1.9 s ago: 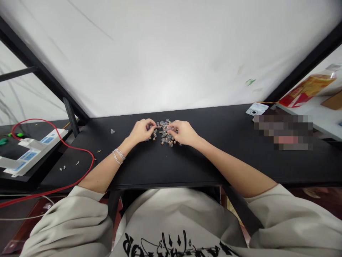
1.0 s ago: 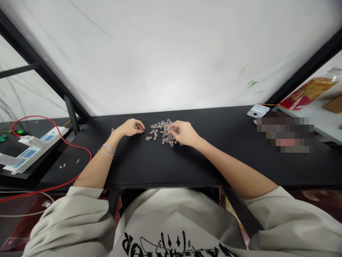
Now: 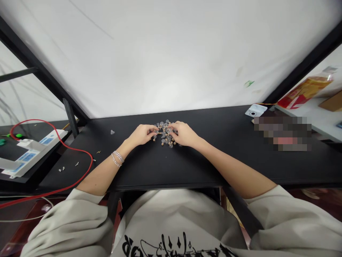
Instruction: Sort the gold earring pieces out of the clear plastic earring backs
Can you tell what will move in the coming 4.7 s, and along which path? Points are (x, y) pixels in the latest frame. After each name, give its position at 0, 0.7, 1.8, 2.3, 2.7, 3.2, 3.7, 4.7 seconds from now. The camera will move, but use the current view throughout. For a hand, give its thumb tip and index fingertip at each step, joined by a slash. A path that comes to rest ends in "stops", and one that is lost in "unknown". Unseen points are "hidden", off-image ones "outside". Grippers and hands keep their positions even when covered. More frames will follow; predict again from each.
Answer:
small gold earring piece: (158, 131) (163, 130) (138, 130) (141, 135) (141, 134) hidden hidden hidden
left hand: (156, 133)/(158, 131) (161, 132)/(163, 131) (137, 130)/(138, 129) (142, 137)/(141, 133) (142, 137)/(141, 133) (148, 136)/(148, 134) (158, 134)/(158, 133) (162, 133)/(163, 134)
right hand: (171, 133)/(167, 128) (165, 132)/(164, 132) (167, 134)/(167, 131) (166, 134)/(167, 131) (166, 134)/(167, 131) (169, 134)/(168, 128) (165, 135)/(165, 131) (166, 137)/(166, 136)

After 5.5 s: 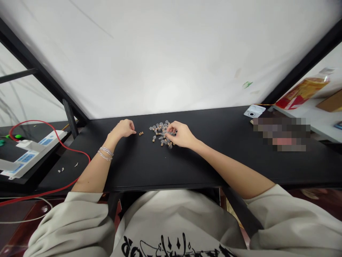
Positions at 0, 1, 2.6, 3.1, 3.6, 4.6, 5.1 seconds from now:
small gold earring piece: hidden hidden (158, 136) (157, 131) stops
left hand: (134, 133)/(133, 131) (137, 136)/(139, 134) (157, 137)/(154, 138) (156, 131)/(156, 133) (159, 129)/(158, 127) (160, 130)/(154, 139) (160, 127)/(154, 139)

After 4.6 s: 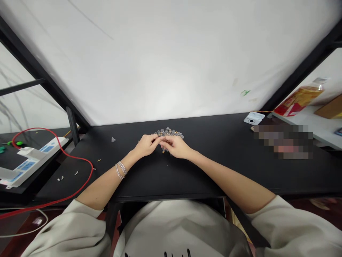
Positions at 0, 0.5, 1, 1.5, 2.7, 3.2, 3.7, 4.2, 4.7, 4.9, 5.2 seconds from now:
small gold earring piece: (162, 138) (161, 136) (160, 137) (159, 137) (150, 132) (149, 134) (150, 134) (151, 134) (148, 137) (147, 138) hidden
left hand: (162, 137)/(156, 146) (161, 135)/(156, 146) (160, 136)/(155, 146) (161, 138)/(156, 146) (148, 134)/(152, 132) (147, 135)/(148, 135) (150, 134)/(149, 132) (148, 136)/(150, 134) (147, 137)/(146, 136) (145, 138)/(147, 139) (147, 138)/(148, 136)
right hand: (161, 143)/(160, 146) (162, 142)/(159, 141) (163, 143)/(160, 143) (163, 144)/(161, 144) (174, 129)/(172, 126) stops

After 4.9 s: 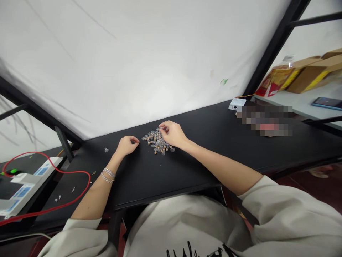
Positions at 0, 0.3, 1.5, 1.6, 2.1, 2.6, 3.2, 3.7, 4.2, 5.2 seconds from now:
small gold earring piece: (138, 143) hidden hidden hidden hidden (132, 148) stops
small gold earring piece: hidden hidden (147, 136) (147, 136) (149, 138) (130, 132) (130, 142) (133, 143) (133, 144) hidden
left hand: (137, 143)/(139, 143) (138, 143)/(140, 140) (145, 139)/(148, 137) (146, 139)/(148, 136) (149, 138)/(150, 140) (130, 135)/(131, 132) (128, 144)/(131, 143) (131, 146)/(134, 145) (126, 147)/(134, 145) (150, 143)/(150, 144)
right hand: (161, 129)/(159, 128) (162, 131)/(160, 129) (162, 138)/(161, 136) (158, 141)/(157, 136) (153, 142)/(152, 140) (155, 139)/(154, 137) (156, 141)/(155, 139) (155, 141)/(155, 139) (155, 141)/(154, 139) (159, 139)/(157, 137)

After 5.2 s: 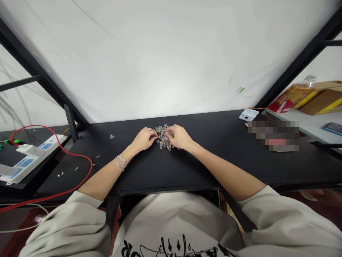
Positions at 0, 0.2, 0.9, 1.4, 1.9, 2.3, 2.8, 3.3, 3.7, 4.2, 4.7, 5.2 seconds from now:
small gold earring piece: (157, 136) (160, 134) (140, 130) (140, 134) (140, 135) hidden hidden hidden hidden (139, 136) (139, 136) hidden
small gold earring piece: hidden hidden hidden hidden hidden hidden (161, 133) (160, 135) (147, 127) (140, 131) (140, 130) (141, 133)
left hand: (157, 137)/(157, 137) (158, 136)/(159, 135) (138, 131)/(140, 131) (139, 135)/(140, 135) (140, 133)/(140, 136) (154, 139)/(155, 137) (159, 137)/(162, 135) (160, 135)/(156, 137) (146, 128)/(145, 130) (137, 133)/(140, 132) (138, 131)/(139, 130) (141, 133)/(141, 133)
right hand: (167, 134)/(165, 132) (163, 136)/(161, 134) (164, 133)/(163, 134) (164, 134)/(163, 134) (164, 133)/(163, 134) (169, 134)/(167, 132) (164, 136)/(163, 134) (163, 137)/(160, 137) (166, 137)/(165, 135) stops

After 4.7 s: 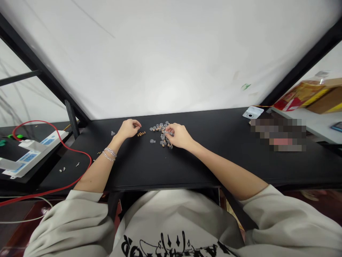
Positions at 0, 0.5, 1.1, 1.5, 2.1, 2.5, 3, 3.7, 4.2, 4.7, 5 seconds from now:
small gold earring piece: hidden hidden hidden hidden (164, 138) (162, 130) (159, 129) (142, 128) (143, 129) stops
left hand: (139, 128)/(140, 127) (142, 130)/(142, 130) (143, 129)/(142, 131) (146, 128)/(144, 129) (164, 140)/(164, 140) (161, 131)/(159, 134) (159, 129)/(153, 137) (141, 129)/(142, 128) (142, 130)/(143, 130) stops
right hand: (167, 134)/(167, 133) (168, 134)/(166, 133) (167, 134)/(166, 132) (168, 133)/(167, 132) (169, 133)/(166, 130) (161, 135)/(161, 137) (163, 136)/(163, 134) stops

